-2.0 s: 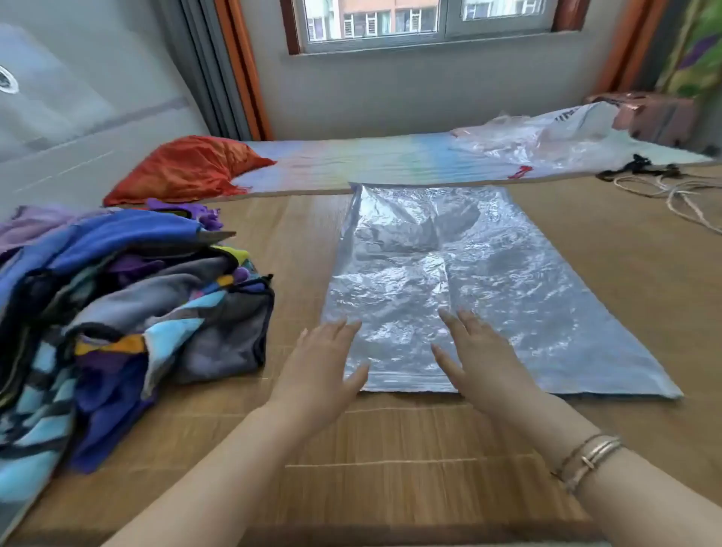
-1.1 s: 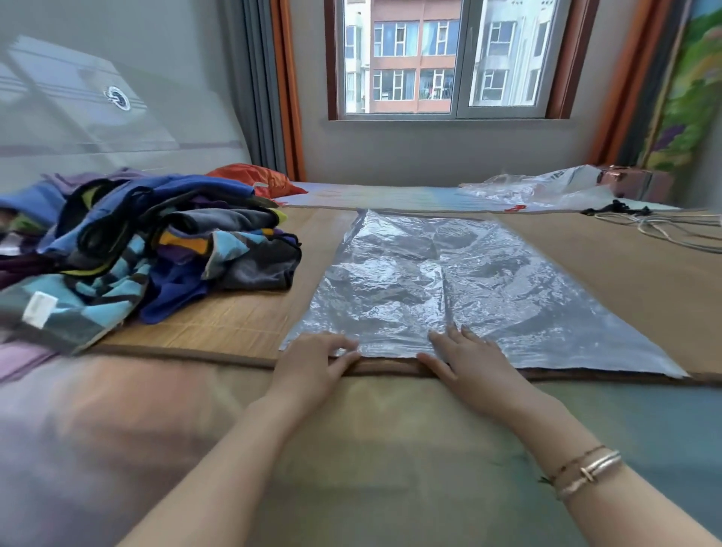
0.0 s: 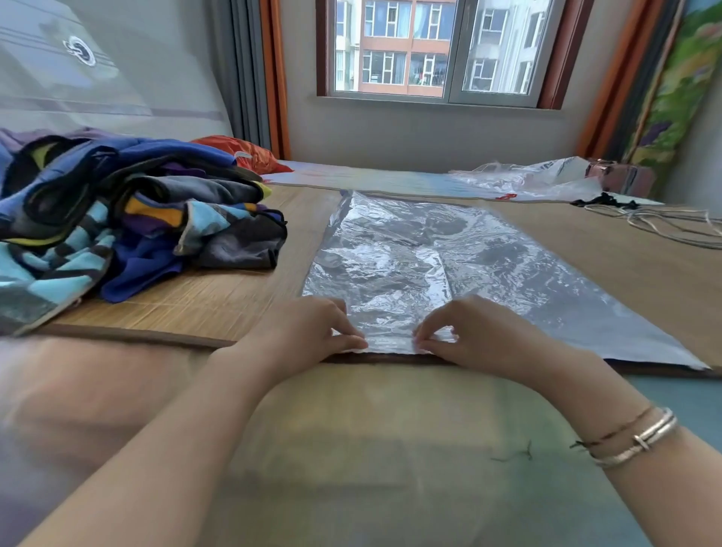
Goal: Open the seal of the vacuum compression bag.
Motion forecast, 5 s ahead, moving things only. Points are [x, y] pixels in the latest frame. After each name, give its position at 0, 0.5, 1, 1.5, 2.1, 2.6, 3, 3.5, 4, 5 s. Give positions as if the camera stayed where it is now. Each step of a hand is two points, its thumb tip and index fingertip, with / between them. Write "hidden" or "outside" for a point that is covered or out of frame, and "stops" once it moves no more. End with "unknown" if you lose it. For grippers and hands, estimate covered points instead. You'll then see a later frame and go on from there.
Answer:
clear plastic vacuum bag: [451, 271] [459, 274] [464, 275] [462, 271] [429, 266] [432, 261] [435, 267] [439, 267] [409, 263] [400, 270]
left hand: [370, 336]/[370, 337] [373, 315]/[368, 320] [387, 312]/[382, 316] [390, 328]/[380, 337] [419, 314]/[417, 297] [363, 252]/[373, 233] [413, 282]/[459, 282] [418, 276]/[443, 223] [457, 285]/[497, 264] [434, 299]/[486, 291]
right hand: [419, 343]/[414, 345] [401, 338]/[415, 337] [394, 322]/[420, 333] [428, 318]/[435, 312] [438, 311]/[436, 299] [483, 320]/[580, 250] [507, 315]/[562, 278] [525, 318]/[519, 299] [541, 286]/[543, 255] [503, 310]/[499, 304]

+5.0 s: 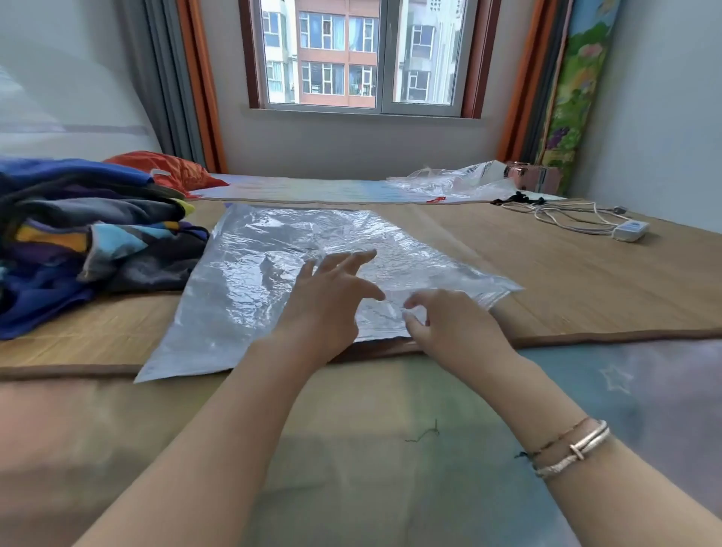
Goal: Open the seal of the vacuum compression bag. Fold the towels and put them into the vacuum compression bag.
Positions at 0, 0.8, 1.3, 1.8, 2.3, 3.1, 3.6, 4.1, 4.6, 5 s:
clear plastic vacuum bag: [316, 276] [341, 277] [376, 276] [387, 266] [388, 279] [361, 271] [403, 258] stops
gray and yellow towel: [104, 211] [104, 211] [104, 211] [104, 211] [104, 211] [104, 211] [104, 211] [98, 193] [286, 301] [295, 319]
left hand: [344, 301]/[391, 289] [214, 322]/[232, 291] [258, 276]/[280, 224] [247, 322]/[269, 240] [221, 299]/[261, 244] [114, 311]/[159, 296] outside [2, 304]/outside [200, 331]/[189, 278] [223, 316]/[199, 293]
right hand: [405, 305]/[405, 299] [295, 310]/[309, 316] [287, 350]/[272, 337] [294, 351]/[284, 335] [297, 350]/[288, 330] [273, 299]/[289, 319] [58, 231]/[54, 200] [107, 173]/[94, 173] [343, 227]/[339, 236] [337, 311]/[321, 309]

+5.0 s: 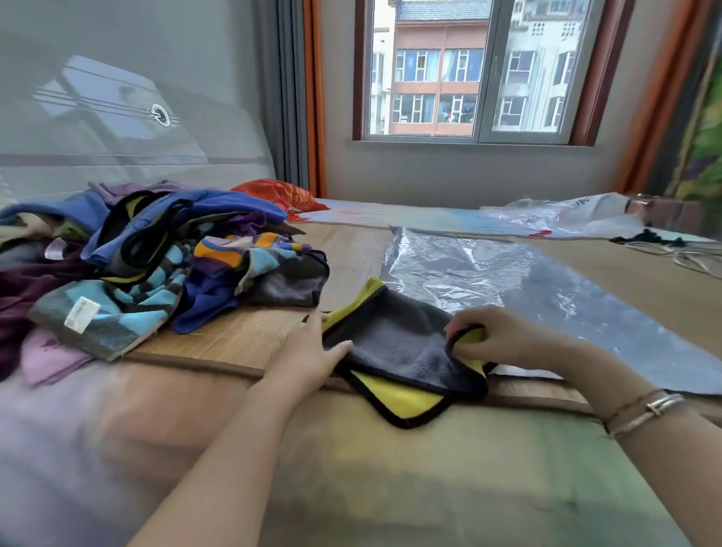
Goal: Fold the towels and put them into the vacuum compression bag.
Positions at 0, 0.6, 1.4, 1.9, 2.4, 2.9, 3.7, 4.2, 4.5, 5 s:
gray and yellow towel: [404, 347] [416, 331] [428, 340] [444, 342] [446, 341] [442, 338] [408, 330] [405, 345] [406, 348] [452, 317]
left hand: [349, 338]/[328, 314] [389, 231]/[379, 234] [357, 381]/[338, 353] [336, 388]/[349, 381] [373, 284]/[373, 290] [380, 307]/[373, 302] [368, 336]/[348, 337] [360, 316]/[353, 339] [373, 339]/[365, 330] [456, 272]/[451, 235]
right hand: [459, 348]/[445, 345] [535, 287]/[540, 285] [466, 443]/[455, 387] [556, 355]/[537, 353] [513, 294]/[523, 300] [504, 327]/[518, 317] [393, 290]/[400, 287] [385, 297]/[368, 289] [396, 318]/[348, 303] [481, 288]/[452, 263]

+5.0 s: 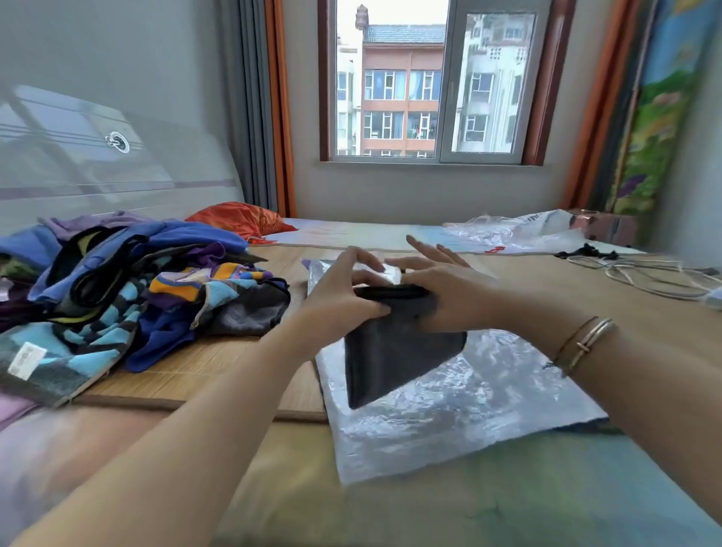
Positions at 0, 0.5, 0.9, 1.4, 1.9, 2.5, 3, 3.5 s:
clear plastic vacuum bag: [457, 361] [457, 361] [427, 349] [423, 352] [447, 331] [445, 341] [445, 341] [428, 335]
gray and yellow towel: [400, 341] [566, 392] [572, 421] [562, 435] [541, 458] [433, 383] [436, 368] [376, 339]
left hand: [389, 307]/[384, 274] [445, 471]/[435, 405] [447, 462]/[444, 431] [438, 461]/[425, 438] [377, 371]/[407, 350] [366, 398]/[407, 325] [353, 396]/[393, 315] [330, 390]/[363, 306]
right hand: [415, 318]/[391, 295] [552, 356]/[544, 344] [578, 393]/[560, 380] [582, 406]/[556, 395] [553, 430]/[533, 422] [432, 381]/[431, 428] [419, 391]/[406, 363] [373, 358]/[386, 314]

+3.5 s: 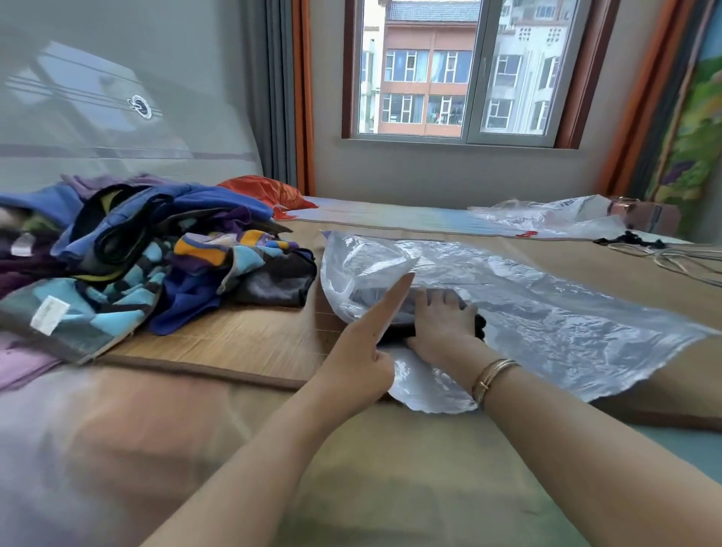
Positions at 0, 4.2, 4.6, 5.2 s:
clear plastic vacuum bag: [479, 310] [465, 292] stops
gray and yellow towel: [412, 316] [378, 252] stops
gray and green towel: [264, 224] [264, 224] [264, 224] [220, 221]
left hand: [373, 363]/[414, 271] [339, 296]/[327, 298] [289, 286]/[298, 287] [129, 293]/[140, 286]

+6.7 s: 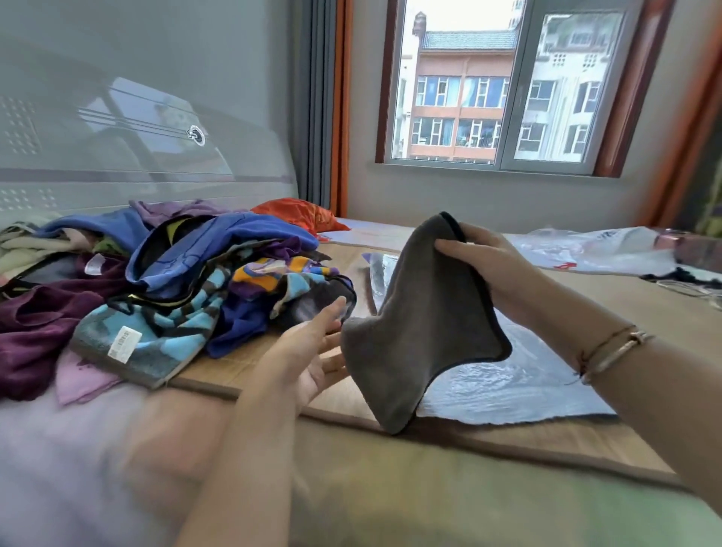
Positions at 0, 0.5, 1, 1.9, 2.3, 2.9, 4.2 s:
clear plastic vacuum bag: [502, 355] [502, 355] [502, 355] [527, 330] [546, 322] [538, 338] [508, 341]
gray and green towel: [423, 321] [438, 328] [535, 346] [621, 460] [554, 453] [550, 455] [529, 368]
left hand: [349, 303]/[354, 324] [426, 298]/[404, 267] [563, 307]/[549, 291] [494, 407]/[482, 400] [473, 327]/[473, 336] [451, 348]/[480, 336] [477, 376]/[532, 338]
right hand: [432, 242]/[426, 232] [488, 256]/[491, 256] [643, 345]/[613, 300] [641, 418]/[615, 401] [565, 416]/[536, 391] [570, 419]/[541, 396] [496, 395]/[497, 361]

